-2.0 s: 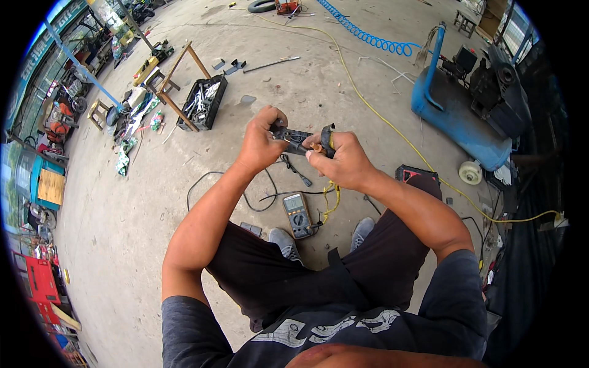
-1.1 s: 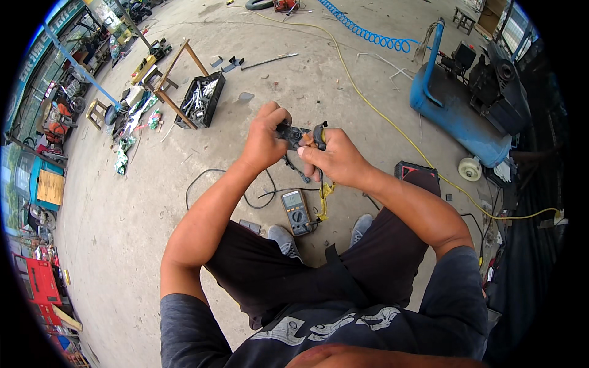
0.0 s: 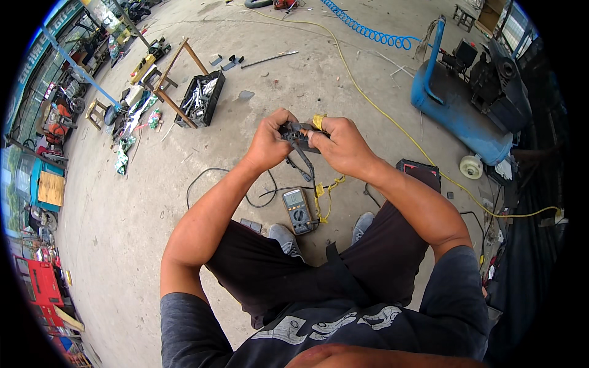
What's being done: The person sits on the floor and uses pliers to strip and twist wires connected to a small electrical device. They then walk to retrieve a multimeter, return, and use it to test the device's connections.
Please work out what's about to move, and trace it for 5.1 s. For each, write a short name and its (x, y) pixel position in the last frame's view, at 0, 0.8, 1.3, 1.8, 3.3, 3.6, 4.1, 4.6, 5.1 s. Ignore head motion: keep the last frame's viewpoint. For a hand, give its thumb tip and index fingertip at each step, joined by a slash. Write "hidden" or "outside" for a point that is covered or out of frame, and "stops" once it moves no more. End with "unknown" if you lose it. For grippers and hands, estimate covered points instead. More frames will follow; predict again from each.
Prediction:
yellow-taped test lead: (318, 122) (316, 120) (318, 118) (319, 118) (318, 120) (319, 120) (317, 120) (320, 118) (307, 133)
right hand: (313, 137)/(309, 134) (313, 136)/(306, 133) (313, 133)/(309, 132) (316, 134)/(308, 131) (314, 134)/(310, 134) (315, 134)/(307, 129) (314, 133)/(309, 132) (316, 136)/(309, 134) (296, 161)/(292, 146)

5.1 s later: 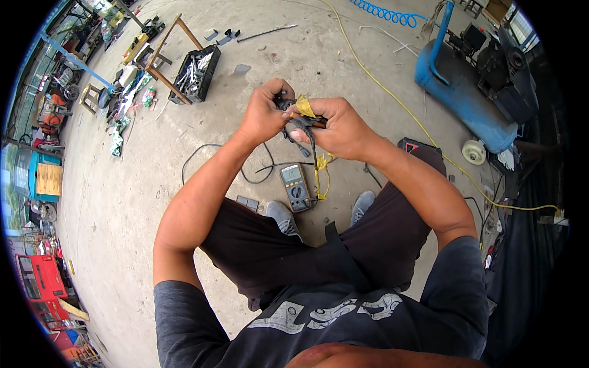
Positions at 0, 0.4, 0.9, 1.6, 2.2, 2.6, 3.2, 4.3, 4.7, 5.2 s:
black power cord with plug: (282, 101) (264, 98) (217, 164) (232, 190) stops
bundled black cable with connector: (297, 145) (297, 145) (297, 145) (283, 93) (287, 51) (281, 67) (309, 86) (299, 90) (295, 91) (292, 74)
yellow-taped test lead: (305, 106) (319, 95) (350, 111) (358, 115) (361, 104) (325, 103) (317, 109) (331, 103) (333, 109) (331, 113)
black test probe with lead: (306, 126) (317, 114) (350, 130) (359, 133) (361, 122) (325, 123) (318, 130) (317, 121) (323, 125) (321, 130)
left hand: (297, 108)/(288, 101) (270, 102)/(262, 96) (223, 180)/(214, 171) (290, 154)/(299, 148) (297, 131)/(294, 123) (288, 98)/(287, 91) (290, 106)/(297, 91) (287, 105)/(293, 88) (286, 108)/(291, 91) (284, 110)/(291, 90)
right hand: (293, 136)/(288, 119) (301, 125)/(299, 108) (337, 134)/(337, 120) (352, 136)/(348, 120) (349, 124)/(351, 110) (316, 131)/(307, 110) (306, 139)/(298, 115) (305, 131)/(304, 111) (309, 128)/(312, 113) (307, 127)/(311, 114)

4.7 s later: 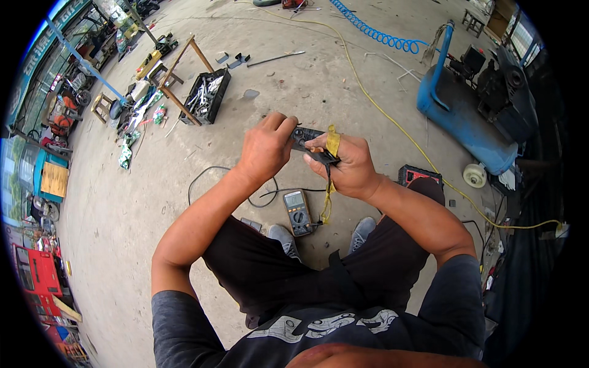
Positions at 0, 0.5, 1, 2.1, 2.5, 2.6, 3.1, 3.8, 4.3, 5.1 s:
bundled black cable with connector: (294, 132) (293, 116) (278, 105) (288, 115) (281, 120) (281, 121) (281, 120) (282, 120) (286, 121) (283, 134)
yellow-taped test lead: (332, 142) (330, 146) (343, 123) (329, 119) (326, 117) (328, 118) stops
black test probe with lead: (322, 157) (322, 160) (288, 148) (277, 170) (279, 172) (280, 174) (282, 173) (281, 169) (288, 170) (291, 161)
left hand: (290, 139)/(295, 123) (288, 140)/(295, 122) (273, 124)/(272, 112) (275, 141)/(275, 131) (274, 139)/(275, 129) (277, 137)/(277, 127) (280, 140)/(277, 127) (280, 140)/(278, 126) (280, 136)/(281, 127) (274, 139)/(281, 127)
right hand: (309, 160)/(312, 146) (308, 158)/(312, 147) (332, 128)/(328, 134) (325, 128)/(327, 129) (324, 127)/(321, 126) (326, 126)/(321, 123) (325, 124)/(319, 120) (331, 131)/(328, 129) (327, 134)/(322, 132) (323, 129)/(328, 135)

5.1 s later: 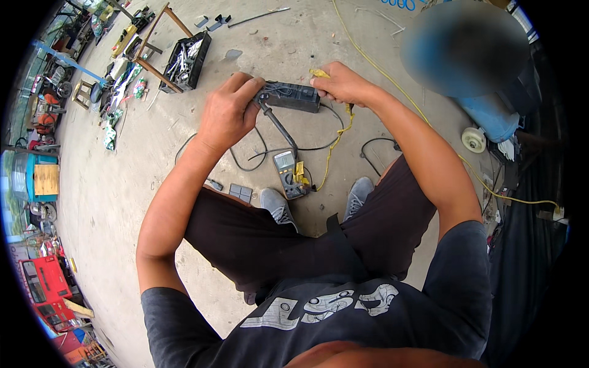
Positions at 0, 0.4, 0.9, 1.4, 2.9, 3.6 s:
bundled black cable with connector: (259, 85) (265, 98) (236, 87) (268, 88) (342, 74) (347, 79)
yellow-taped test lead: (319, 74) (302, 103) (316, 111) (322, 153) (325, 163) (325, 163)
black test probe with lead: (273, 118) (286, 114) (315, 128) (317, 167) (326, 201) (326, 201)
left hand: (256, 97)/(263, 83) (262, 106)/(264, 97) (237, 91)/(228, 90) (268, 93)/(262, 82) (249, 154)/(253, 163) (253, 154)/(257, 158)
right hand: (312, 83)/(318, 89) (288, 122)/(290, 120) (314, 133)/(318, 128) (324, 180)/(328, 174) (352, 62)/(324, 64) (346, 56)/(329, 78)

